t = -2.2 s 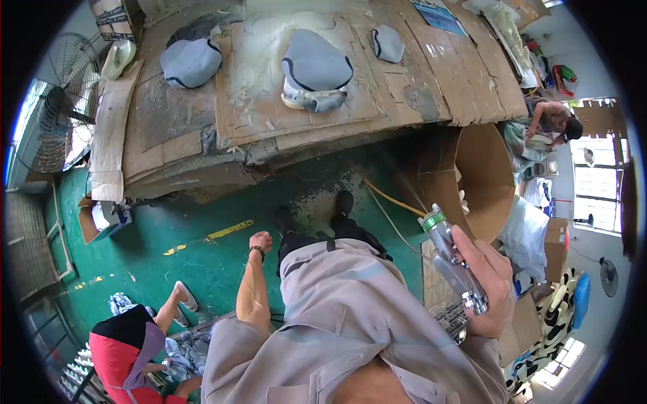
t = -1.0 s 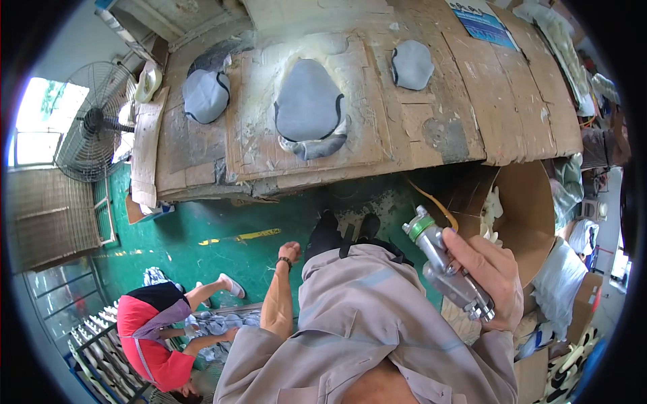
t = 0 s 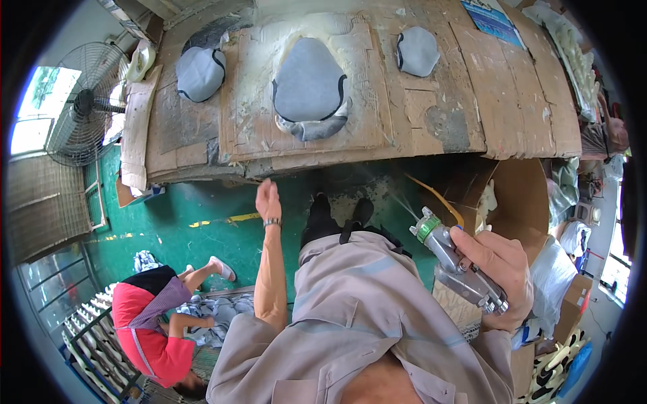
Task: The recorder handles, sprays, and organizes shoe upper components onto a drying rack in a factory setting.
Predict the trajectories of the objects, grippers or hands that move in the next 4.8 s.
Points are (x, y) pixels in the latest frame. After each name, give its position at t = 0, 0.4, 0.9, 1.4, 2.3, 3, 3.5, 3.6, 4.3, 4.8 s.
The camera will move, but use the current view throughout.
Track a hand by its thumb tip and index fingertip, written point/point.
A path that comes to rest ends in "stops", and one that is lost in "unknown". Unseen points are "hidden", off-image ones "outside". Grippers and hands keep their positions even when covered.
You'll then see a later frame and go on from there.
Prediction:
silver spray gun with green collar: (457, 263) (499, 265) (502, 262) (499, 237) (507, 248) (377, 327) (241, 321) (227, 322) (242, 367) (387, 336)
gray shoe upper with black trim: (308, 81) (308, 81) (306, 80) (382, 4) (444, 65) stops
left hand: (274, 185)/(271, 180) (283, 118)/(279, 103) (278, 104)/(274, 98) outside (281, 232)/(276, 228) (276, 233)/(277, 231) (265, 242)/(267, 240) (266, 246)/(269, 244) (268, 238)/(270, 237) (270, 245)/(272, 243)
right hand: (463, 278)/(456, 229) (508, 281)/(501, 235) (496, 270)/(511, 231) (496, 259)/(507, 210) (504, 266)/(513, 224) (373, 350)/(389, 302) (246, 333)/(234, 294) (242, 338)/(208, 291) (259, 376)/(228, 351) (393, 350)/(406, 310)

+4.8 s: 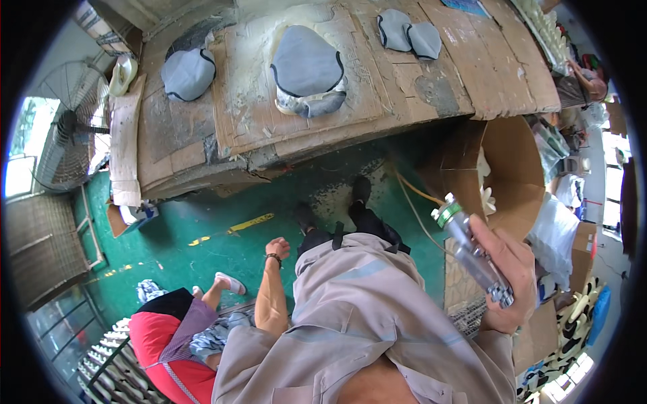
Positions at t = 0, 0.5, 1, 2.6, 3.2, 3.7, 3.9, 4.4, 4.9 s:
silver spray gun with green collar: (472, 252) (508, 182) (487, 195) (534, 162) (527, 180) (529, 183) (535, 181) (529, 159) (472, 183)
gray shoe upper with black trim: (306, 62) (306, 62) (306, 62) (306, 62) outside (453, 64) stops
left hand: (282, 239)/(284, 237) (293, 218)/(293, 217) (290, 217)/(287, 215) (287, 88)/(284, 80) outside (445, 101)/(444, 83) (416, 162)/(415, 159) (289, 231)/(289, 230) (290, 220)/(290, 218)
right hand: (481, 267)/(483, 214) (516, 188)/(512, 139) (491, 202)/(488, 147) (531, 180)/(537, 129) (526, 198)/(530, 160) (528, 198)/(533, 162) (535, 195)/(534, 156) (524, 176)/(532, 122) (467, 203)/(472, 130)

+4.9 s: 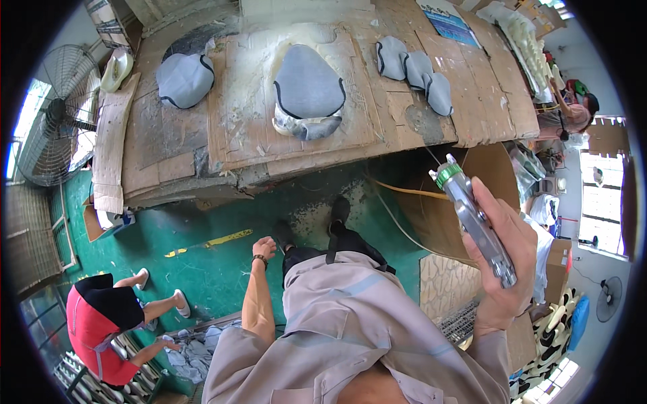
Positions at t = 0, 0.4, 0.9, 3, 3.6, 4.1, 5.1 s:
silver spray gun with green collar: (475, 222) (372, 286) (321, 356) (522, 218) (517, 222) (519, 213) (523, 208)
gray shoe upper with black trim: (308, 83) (308, 83) (308, 83) (308, 83) (308, 81) (407, 57) (411, 110)
left hand: (272, 240)/(272, 238) (265, 253)/(266, 251) (266, 259)/(267, 257) (284, 120)/(281, 109) (287, 100)/(282, 93) (401, 61)/(401, 54) (285, 261)/(282, 261)
right hand: (470, 238)/(479, 180) (384, 294)/(367, 233) (343, 357)/(302, 328) (516, 224)/(527, 187) (516, 235)/(515, 200) (522, 229)/(519, 195) (518, 216)/(529, 177)

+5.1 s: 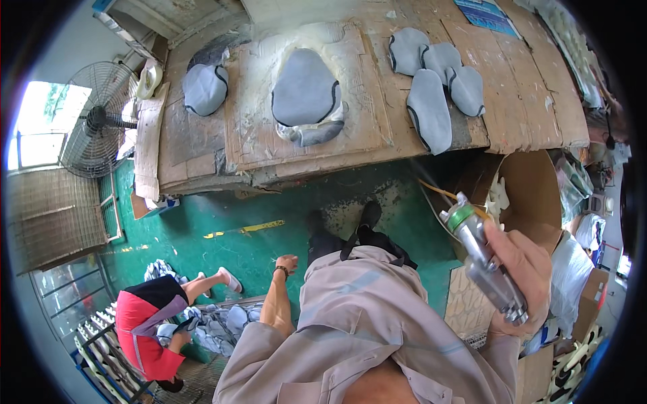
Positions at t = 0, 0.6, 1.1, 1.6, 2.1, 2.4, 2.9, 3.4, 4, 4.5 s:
silver spray gun with green collar: (483, 261) (296, 311) (188, 326) (181, 316) (162, 291) (187, 319) (279, 333) (434, 278) (429, 290) (408, 305)
left hand: (296, 256)/(296, 255) (280, 233)/(281, 231) (281, 245)/(283, 243) (286, 244)/(288, 242) (287, 246)/(289, 245) (285, 249)/(287, 247) (280, 241)/(282, 239) (283, 239)/(284, 237) (288, 233)/(289, 231) (274, 189)/(271, 182)
right hand: (481, 268)/(498, 217) (296, 320)/(303, 262) (204, 335)/(167, 293) (197, 323)/(159, 287) (173, 304)/(145, 263) (201, 331)/(172, 289) (294, 345)/(275, 307) (429, 299)/(442, 250) (426, 304)/(431, 250) (405, 318)/(418, 268)

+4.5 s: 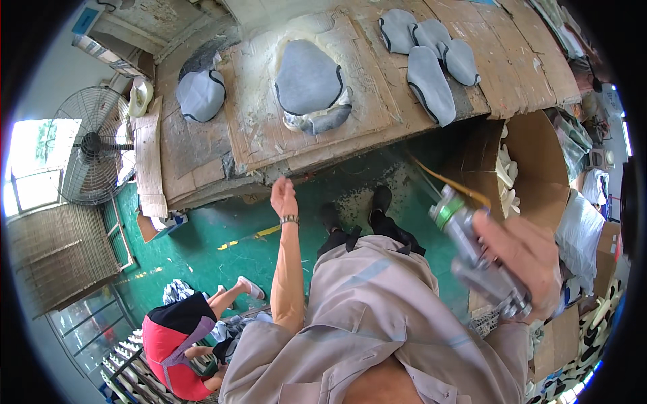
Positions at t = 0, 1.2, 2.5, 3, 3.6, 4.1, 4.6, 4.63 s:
silver spray gun with green collar: (478, 252) (520, 231) (514, 225) (518, 234) (475, 242) (336, 300) (222, 296) (219, 300)
gray shoe upper with black trim: (307, 78) (307, 78) (393, 33) (407, 81) stops
left hand: (292, 183)/(287, 177) (287, 110)/(287, 99) (377, 48)/(378, 39) (386, 178)/(387, 167) (303, 259)/(305, 257) (295, 226)/(295, 223) (296, 246)/(298, 243) (297, 247)/(299, 244)
right hand: (475, 269)/(484, 211) (515, 247)/(526, 201) (512, 241)/(523, 202) (517, 251)/(522, 204) (467, 264)/(476, 194) (356, 311)/(333, 253) (241, 309)/(195, 260) (237, 310)/(190, 261)

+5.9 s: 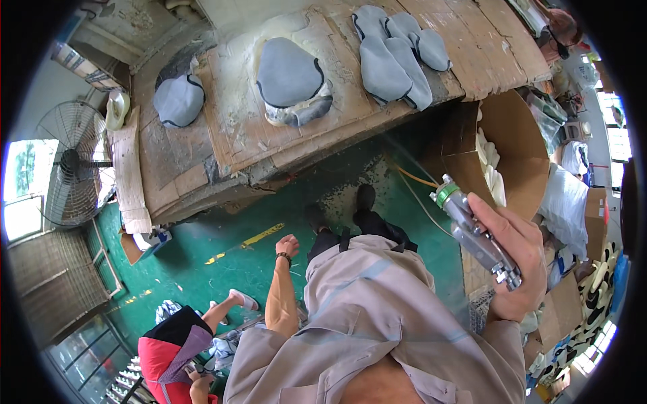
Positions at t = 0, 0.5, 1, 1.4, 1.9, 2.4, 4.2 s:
silver spray gun with green collar: (475, 232) (497, 199) (500, 193) (529, 185) (533, 199) (532, 190) (364, 97)
gray shoe upper with black trim: (288, 73) (288, 73) (288, 73) (288, 73) (286, 71) (384, 13) (289, 44)
left hand: (293, 237)/(293, 235) (297, 234)/(296, 231) (272, 155)/(264, 149) (272, 106)/(266, 95) (265, 97)/(261, 91) outside (269, 220)/(272, 224)
right hand: (478, 250)/(477, 192) (500, 216)/(491, 156) (499, 217)/(497, 160) (525, 208)/(530, 154) (530, 216)/(533, 164) (531, 209)/(535, 170) (364, 124)/(357, 73)

